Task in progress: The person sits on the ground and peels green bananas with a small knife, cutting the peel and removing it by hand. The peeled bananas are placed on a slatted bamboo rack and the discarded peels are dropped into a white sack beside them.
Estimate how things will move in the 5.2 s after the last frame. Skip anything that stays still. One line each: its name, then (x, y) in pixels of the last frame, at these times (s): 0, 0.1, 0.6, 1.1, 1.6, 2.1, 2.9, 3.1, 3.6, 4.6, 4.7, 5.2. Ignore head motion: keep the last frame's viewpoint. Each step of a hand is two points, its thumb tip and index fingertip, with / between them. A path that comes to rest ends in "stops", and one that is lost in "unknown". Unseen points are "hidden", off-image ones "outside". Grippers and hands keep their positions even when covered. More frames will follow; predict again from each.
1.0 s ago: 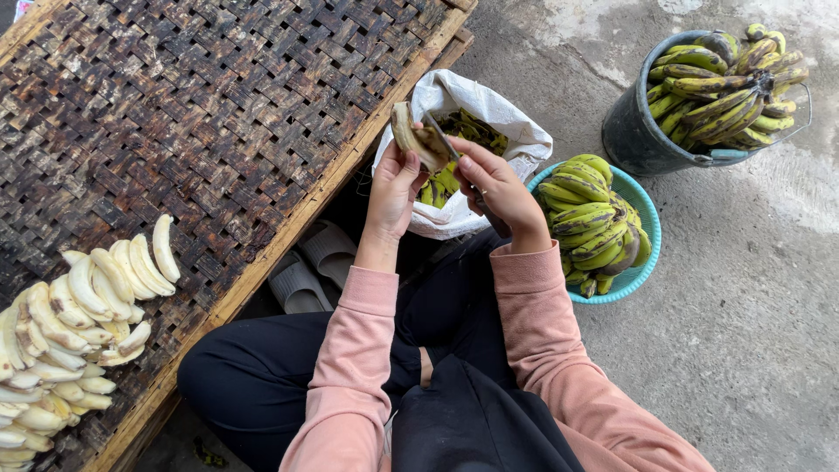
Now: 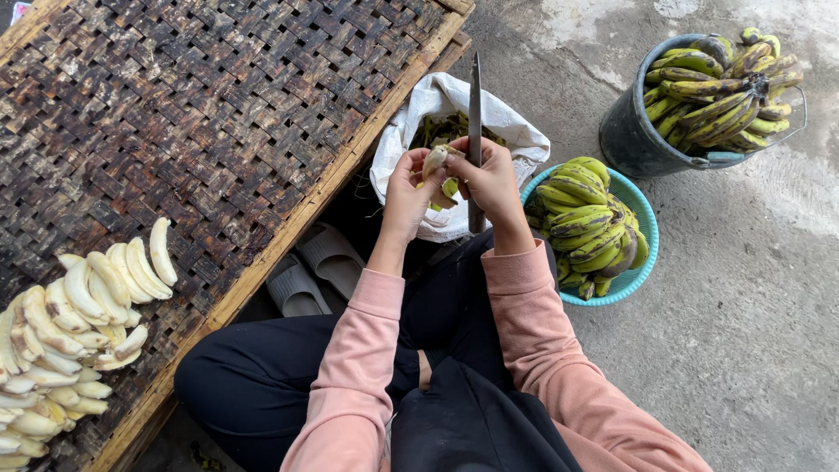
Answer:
small knife: (475, 138) (478, 136) (475, 143) (483, 165) (487, 136) (527, 115) (481, 148) (508, 134) (418, 167) (399, 194) (402, 194) (402, 187)
single banana: (434, 164) (432, 162) (412, 156) (400, 146) (424, 162) (98, 219) (461, 154) (476, 151) (388, 145) (362, 143) (357, 145) (390, 163)
banana peel: (446, 187) (445, 181) (438, 151) (465, 128) hidden hidden hidden hidden hidden hidden hidden hidden
left hand: (439, 165)/(438, 154) (434, 160)/(435, 149) (401, 151)/(415, 142) (397, 145)/(397, 130) (411, 158)/(424, 138) (116, 230)/(93, 220) (438, 173)/(430, 126) (434, 150)/(410, 119) (347, 121)/(369, 98) (319, 120)/(337, 101) (312, 122)/(331, 104) (349, 127)/(371, 119)
right hand: (448, 155)/(449, 149) (449, 151)/(449, 146) (447, 149)/(449, 144) (463, 141)/(473, 121) (465, 139)/(470, 129) (505, 139)/(518, 123) (448, 165)/(455, 161) (475, 150)/(488, 144) (436, 187)/(426, 150) (418, 212)/(400, 174) (418, 211)/(401, 174) (418, 202)/(407, 162)

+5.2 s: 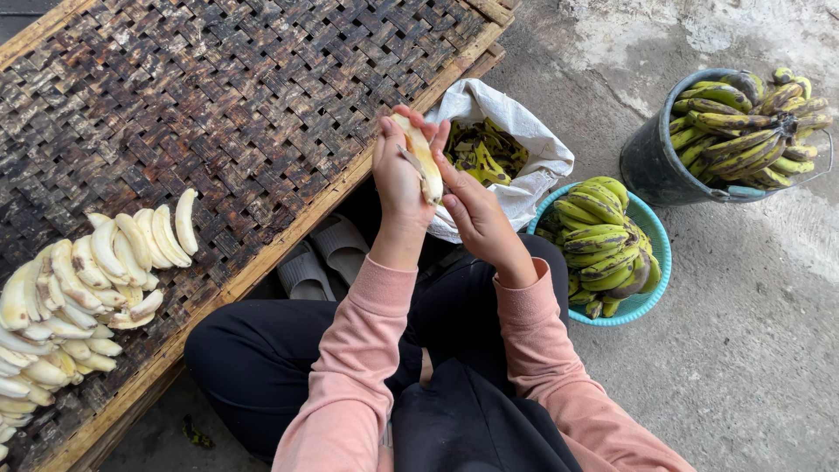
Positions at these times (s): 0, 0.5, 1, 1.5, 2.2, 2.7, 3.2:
small knife: (430, 181) (442, 175) (429, 157) (420, 147) (392, 161) (478, 176) (665, 259)
single banana: (419, 157) (432, 174) (412, 181) (316, 180) outside hidden hidden
left hand: (384, 118)/(407, 112) (407, 141)/(427, 130) (421, 168)/(426, 152) (317, 176)/(327, 139) outside unknown
right hand: (444, 198)/(437, 157) (444, 186)/(439, 144) (440, 188)/(437, 138) (424, 173)/(435, 127) (398, 181)/(403, 140) (479, 195)/(501, 157) (642, 273)/(660, 254)

